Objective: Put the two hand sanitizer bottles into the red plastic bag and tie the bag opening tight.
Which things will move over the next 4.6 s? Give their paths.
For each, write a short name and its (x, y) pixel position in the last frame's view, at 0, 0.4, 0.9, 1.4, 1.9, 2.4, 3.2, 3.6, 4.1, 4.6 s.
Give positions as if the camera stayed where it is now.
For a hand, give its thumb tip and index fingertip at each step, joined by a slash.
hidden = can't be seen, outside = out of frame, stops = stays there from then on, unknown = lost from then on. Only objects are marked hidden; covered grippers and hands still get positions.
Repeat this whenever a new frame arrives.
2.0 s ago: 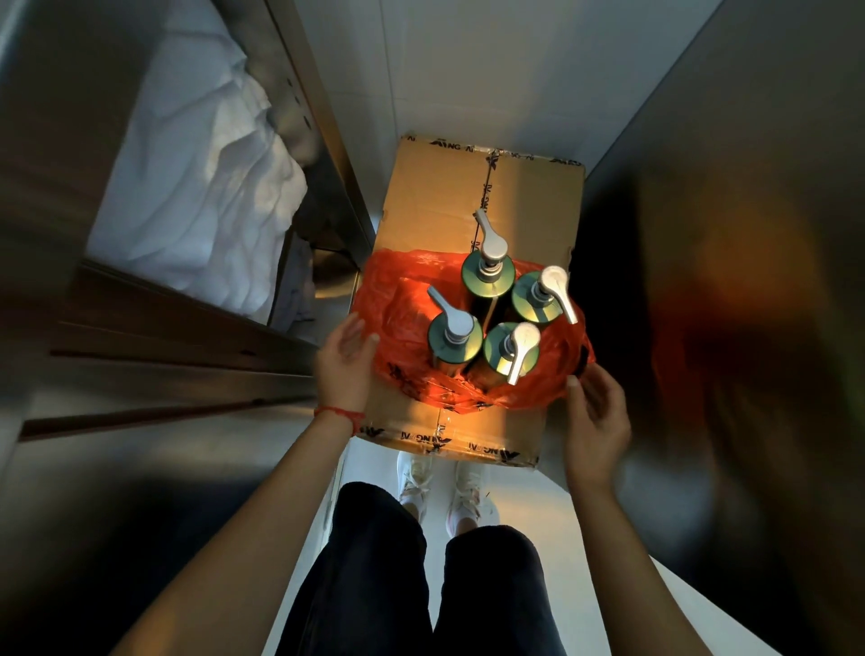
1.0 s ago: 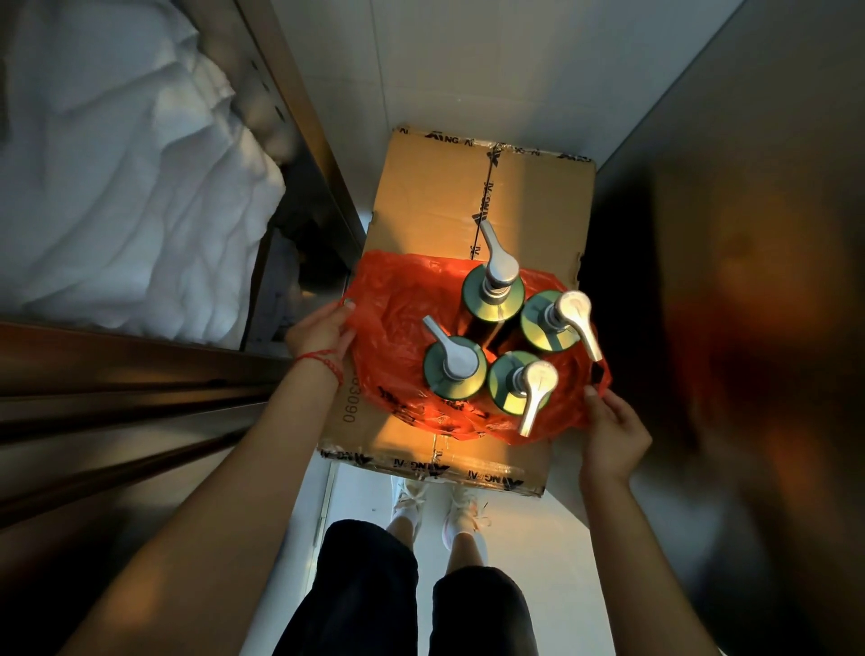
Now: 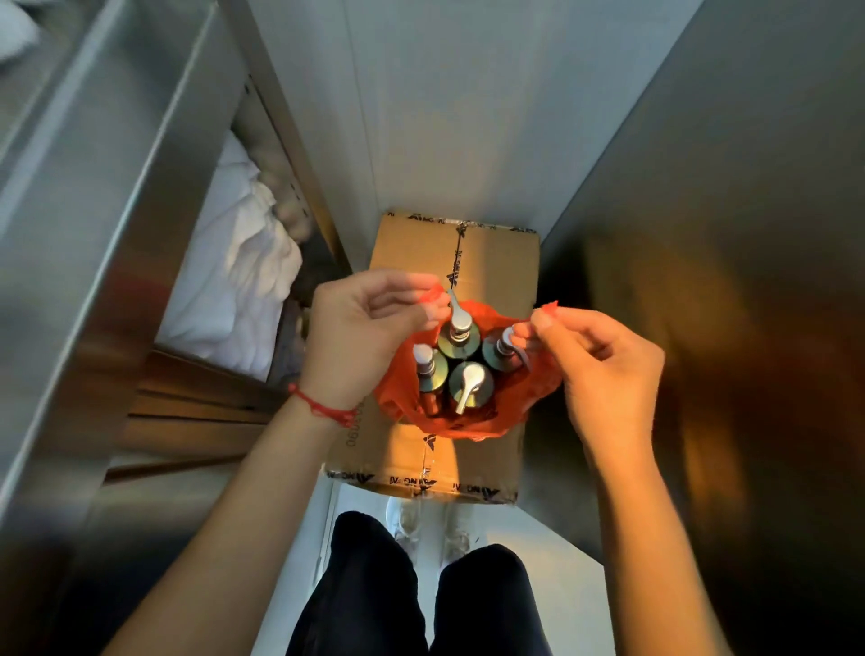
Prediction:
red plastic bag of pump bottles: (466, 376) (461, 366) (475, 368) (465, 380) (465, 374) (443, 374) (463, 371) (471, 366) (457, 359) (457, 358)
left hand: (441, 311)/(437, 276) (373, 274)/(377, 265) (493, 282)/(503, 268) (497, 322)/(522, 299) (497, 280)/(493, 307) (472, 273)/(480, 280) (467, 274)/(474, 291) (464, 282)/(470, 303) (383, 311)/(389, 313) (396, 301)/(402, 301)
right hand: (539, 318)/(539, 305) (547, 327)/(544, 314) (522, 299)/(522, 289) (492, 286)/(493, 274) (506, 292)/(507, 283) (464, 324)/(464, 321) (466, 315)/(465, 317) (477, 297)/(469, 301) (550, 323)/(547, 320) (575, 308)/(573, 308)

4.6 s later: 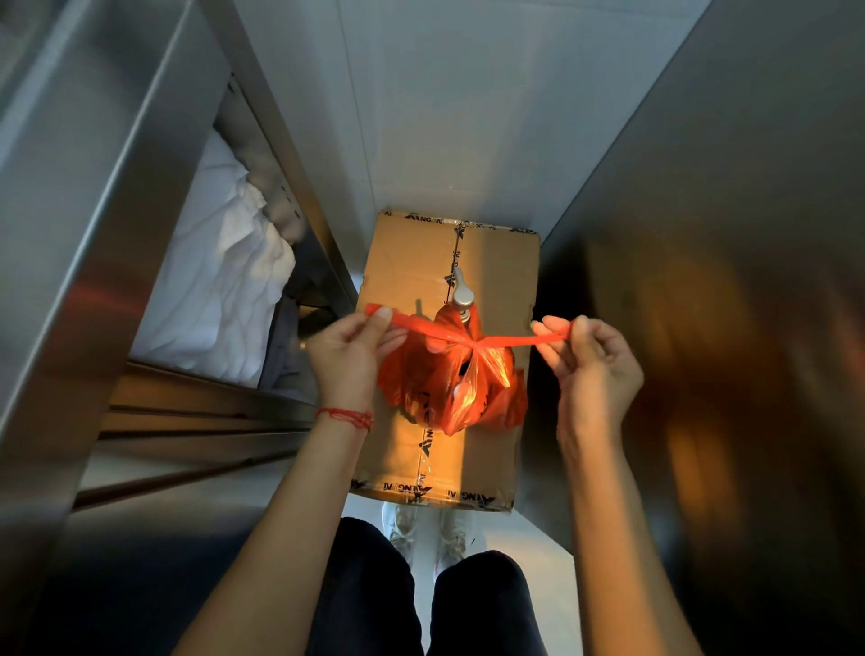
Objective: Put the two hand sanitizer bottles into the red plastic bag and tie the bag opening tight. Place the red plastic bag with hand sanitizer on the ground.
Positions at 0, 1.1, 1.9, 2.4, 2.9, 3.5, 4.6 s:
red plastic bag of pump bottles: (451, 371) (452, 398) (459, 568) outside outside outside hidden
left hand: (388, 311)/(395, 310) (486, 283)/(492, 268) (368, 537)/(344, 488) outside outside outside unknown
right hand: (574, 319)/(573, 320) (460, 330)/(452, 331) (462, 477)/(450, 490) outside outside outside unknown

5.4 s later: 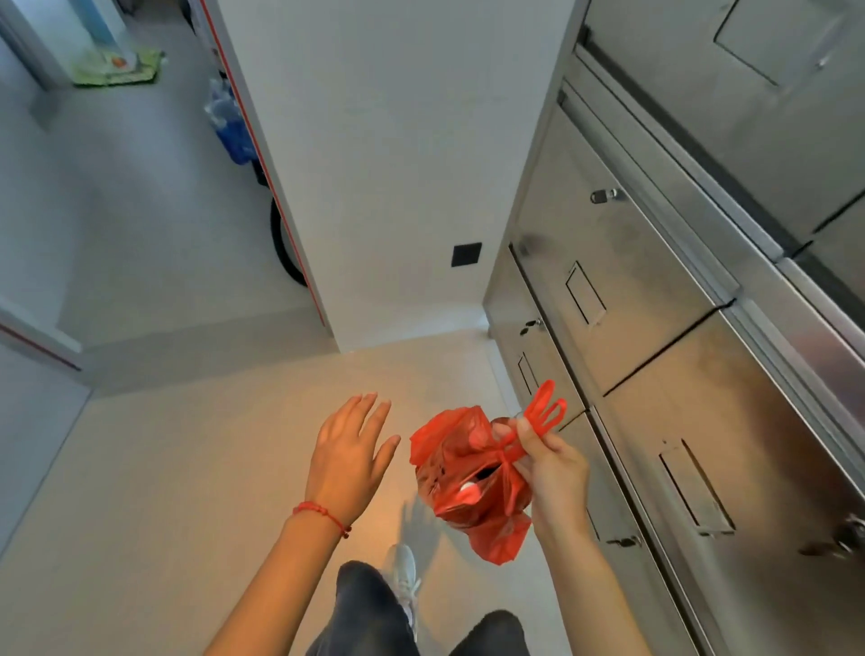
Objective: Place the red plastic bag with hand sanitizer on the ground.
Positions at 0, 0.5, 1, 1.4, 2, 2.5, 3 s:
red plastic bag of pump bottles: (472, 477) (440, 305) (420, 281) (422, 311) (426, 323) (429, 327) (432, 327)
left hand: (397, 422)/(382, 425) (390, 282)/(377, 303) (382, 268)/(373, 278) (396, 307)/(388, 306) (404, 330)/(399, 322) stops
right hand: (511, 420)/(502, 420) (466, 277)/(459, 276) (445, 273)/(439, 269) (440, 307)/(436, 302) (443, 318)/(440, 315) (447, 320)/(445, 318) (455, 329)/(457, 329)

